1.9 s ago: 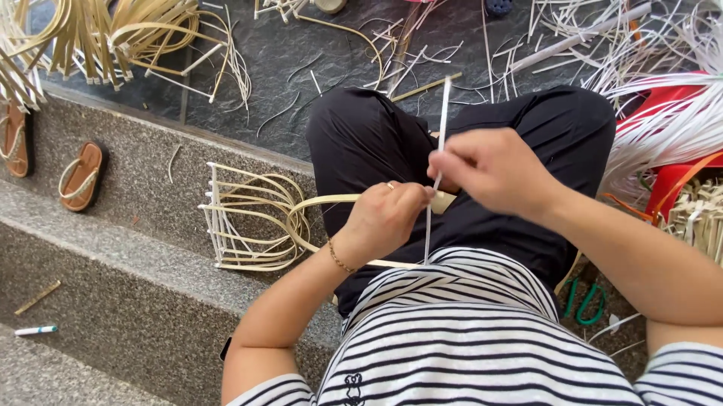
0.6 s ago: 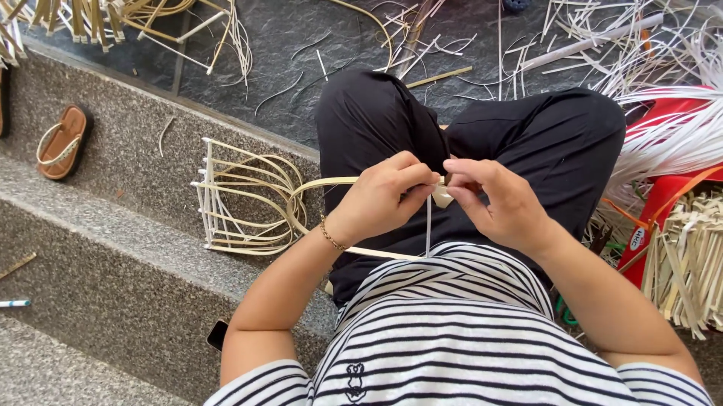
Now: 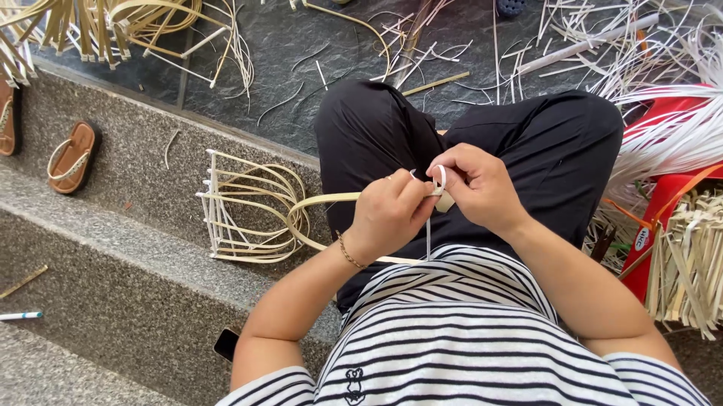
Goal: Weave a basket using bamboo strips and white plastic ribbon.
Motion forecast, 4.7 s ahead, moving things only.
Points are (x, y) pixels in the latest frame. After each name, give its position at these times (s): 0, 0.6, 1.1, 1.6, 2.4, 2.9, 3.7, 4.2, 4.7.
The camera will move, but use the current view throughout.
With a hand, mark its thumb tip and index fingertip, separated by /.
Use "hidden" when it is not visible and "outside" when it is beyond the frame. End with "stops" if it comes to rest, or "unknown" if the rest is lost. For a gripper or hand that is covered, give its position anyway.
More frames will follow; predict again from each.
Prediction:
bamboo loop frame with white crossbar: (316, 200) (341, 256) (393, 236) (523, 162) (534, 92) (509, 101) (249, 213) hidden hidden
green-handled scissors: (578, 304) (578, 304) (578, 304) (580, 277) (543, 240) (513, 232) (553, 281) (568, 300) hidden
bunch of bamboo loop frames: (254, 209) (254, 209) (254, 209) (254, 209) (254, 209) (254, 209) (254, 209) (256, 214) (272, 206)
white plastic ribbon: (441, 177) (422, 188) (383, 170) (504, 118) (458, 128) (473, 138) hidden hidden hidden
left hand: (437, 199)/(429, 193) (413, 189)/(422, 179) (381, 145)/(398, 124) (467, 90)/(464, 75) (432, 147)/(429, 135) (445, 161)/(440, 150) (209, 226)/(177, 227) (323, 209)/(309, 205) (317, 208)/(315, 205)
right hand: (439, 175)/(434, 175) (434, 201)/(421, 192) (602, 230)/(608, 221) (557, 298)/(596, 272) (529, 274)/(527, 220) (499, 254)/(507, 222) (564, 272)/(575, 260) (633, 212)/(643, 204) (450, 22)/(456, 3)

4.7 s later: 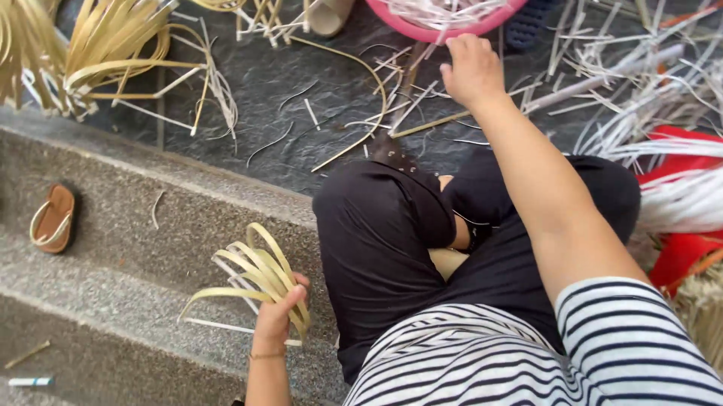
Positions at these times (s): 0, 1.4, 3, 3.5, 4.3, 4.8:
bamboo loop frame with white crossbar: hidden hidden (235, 350) (205, 347) hidden hidden
long bamboo strip: hidden (460, 171) hidden (589, 234) (433, 397) (318, 368)
left hand: (304, 289)/(303, 280) (316, 258)/(314, 248) (302, 359)/(274, 355) (265, 368)/(273, 358) (275, 182)/(279, 170) (271, 174)/(287, 164)
right hand: (440, 74)/(446, 54) (481, 256)/(461, 250) unknown

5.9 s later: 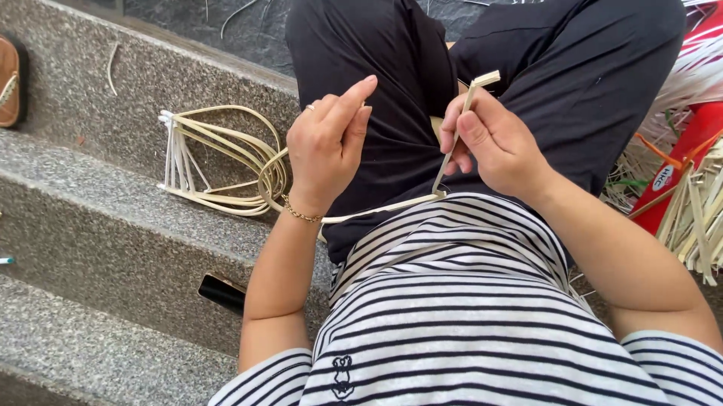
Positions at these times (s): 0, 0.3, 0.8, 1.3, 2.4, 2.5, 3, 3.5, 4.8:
long bamboo strip: (339, 219) (283, 195) (280, 178) (293, 152) (334, 144) (329, 141) (298, 173) (286, 182) (280, 182)
short bamboo stick with folded ends: (458, 133) (446, 147) (436, 160) (441, 165) (467, 160) (467, 157) (450, 167) (439, 169) (442, 170)
white plastic ribbon: hidden hidden hidden hidden outside outside (536, 54) (585, 9) outside
left hand: (369, 106)/(373, 78) (395, 110)/(401, 84) (435, 117)/(445, 105) (446, 130)/(456, 113) (459, 117)/(463, 106) (461, 117)/(466, 105) (442, 124)/(444, 115) (435, 107)/(436, 96) (448, 136)/(454, 114)
right hand: (468, 116)/(454, 127) (448, 134)/(442, 147) (431, 144)/(429, 160) (431, 146)/(419, 151) outside outside outside unknown

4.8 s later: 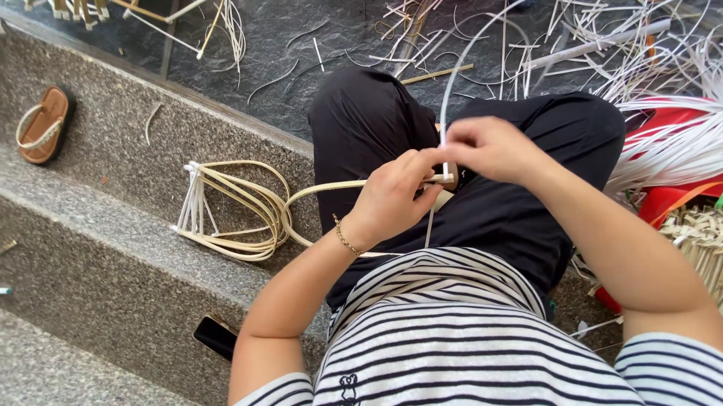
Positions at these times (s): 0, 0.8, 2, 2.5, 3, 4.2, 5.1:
long bamboo strip: (288, 214) (290, 212) (283, 221) (281, 228) (309, 251) (280, 231) (291, 216)
short bamboo stick with folded ends: (432, 217) (431, 219) (433, 221) (432, 221) (421, 214) (405, 209) (418, 205)
white plastic ribbon: (452, 85) (490, 105) (447, 106) (451, 123) (427, 181) (485, 135) (462, 179)
left hand: (438, 188)/(444, 171) (444, 181)/(436, 177) (434, 196)/(439, 184) (427, 202)/(437, 193) (416, 192)/(416, 186) (400, 164)/(390, 162) (411, 178)/(413, 168)
right hand: (447, 154)/(452, 156) (462, 178)/(469, 171) (443, 174)/(452, 174) (437, 185)/(449, 186) (418, 187)/(418, 189) (544, 138)/(536, 147) (430, 253)/(428, 230)

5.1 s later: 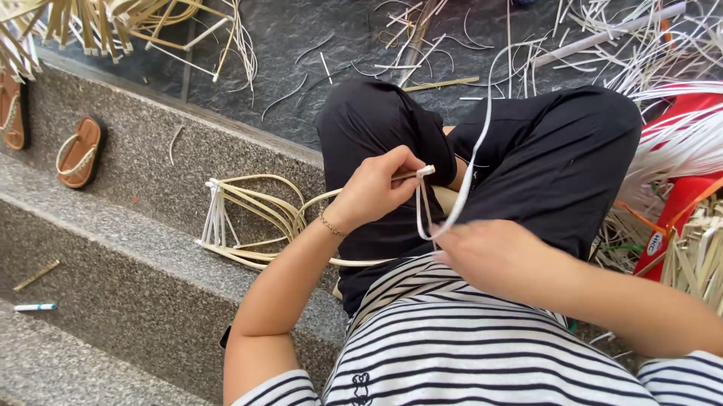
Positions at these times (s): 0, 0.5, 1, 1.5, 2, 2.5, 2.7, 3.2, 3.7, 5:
long bamboo strip: (303, 226) (301, 230) (301, 234) (325, 273) (336, 273) (334, 268) (323, 266) (353, 263) stops
short bamboo stick with folded ends: (427, 209) (432, 223) (432, 224) (411, 182) (438, 181) (403, 123) (385, 134) (448, 231) (460, 235) (465, 197)
white plastic ribbon: (469, 180) (447, 226) (445, 170) (433, 91) (476, 123) (511, 157) (493, 189) (512, 187) (505, 222) (427, 171)
left hand: (418, 182)/(419, 172) (417, 191)/(423, 183) (417, 199)/(421, 188) (380, 158)/(390, 157) (405, 171)/(418, 168) (360, 125)/(349, 125) (335, 132)/(323, 136) (395, 211)/(388, 206) (390, 217)/(388, 207) (404, 201)/(391, 196)
right hand: (440, 256)/(437, 234) (423, 159)/(413, 181) (475, 125)/(463, 123) (440, 184)/(420, 187) (438, 188)/(422, 186) (614, 225)/(594, 212) (655, 292)/(644, 280) (412, 190)/(420, 201) (403, 190)/(400, 202) (445, 167)/(440, 177)

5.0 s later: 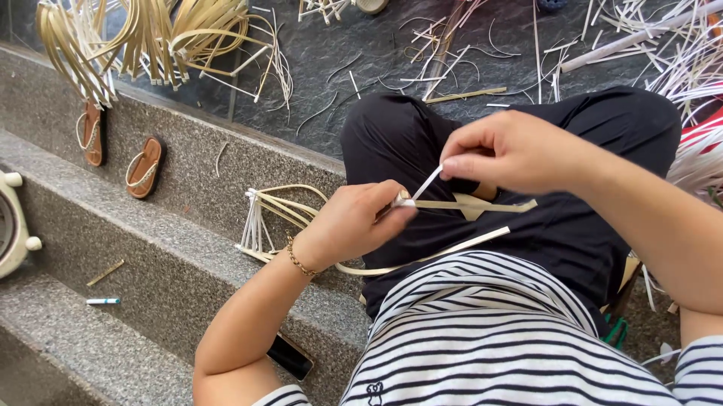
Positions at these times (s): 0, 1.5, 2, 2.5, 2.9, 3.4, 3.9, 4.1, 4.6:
long bamboo strip: (361, 272) (346, 273) (338, 273) (342, 271) (339, 276) (341, 279) stops
short bamboo stick with folded ends: (469, 205) (481, 211) (450, 195) (469, 255) (471, 212) (465, 212) (480, 236) (458, 230) (448, 218)
white plastic ribbon: (429, 180) (561, 248) (543, 218) (497, 243) (543, 215) (554, 252) (427, 240) (552, 234) (446, 208)
left hand: (407, 210)/(395, 205) (412, 194)/(410, 198) (395, 188)/(404, 179) (406, 235)/(394, 227) (408, 216)/(395, 211) (403, 204)/(395, 204) (419, 222)/(409, 220) (412, 230)/(403, 222) (410, 221)/(397, 223)
right hand: (446, 176)/(444, 186) (429, 248)/(422, 260) (426, 252)/(422, 245) (431, 212)/(413, 201) (436, 264)/(433, 273) (433, 261)/(417, 262) (433, 262)/(416, 263) (447, 196)/(445, 201) (461, 199)/(457, 200)

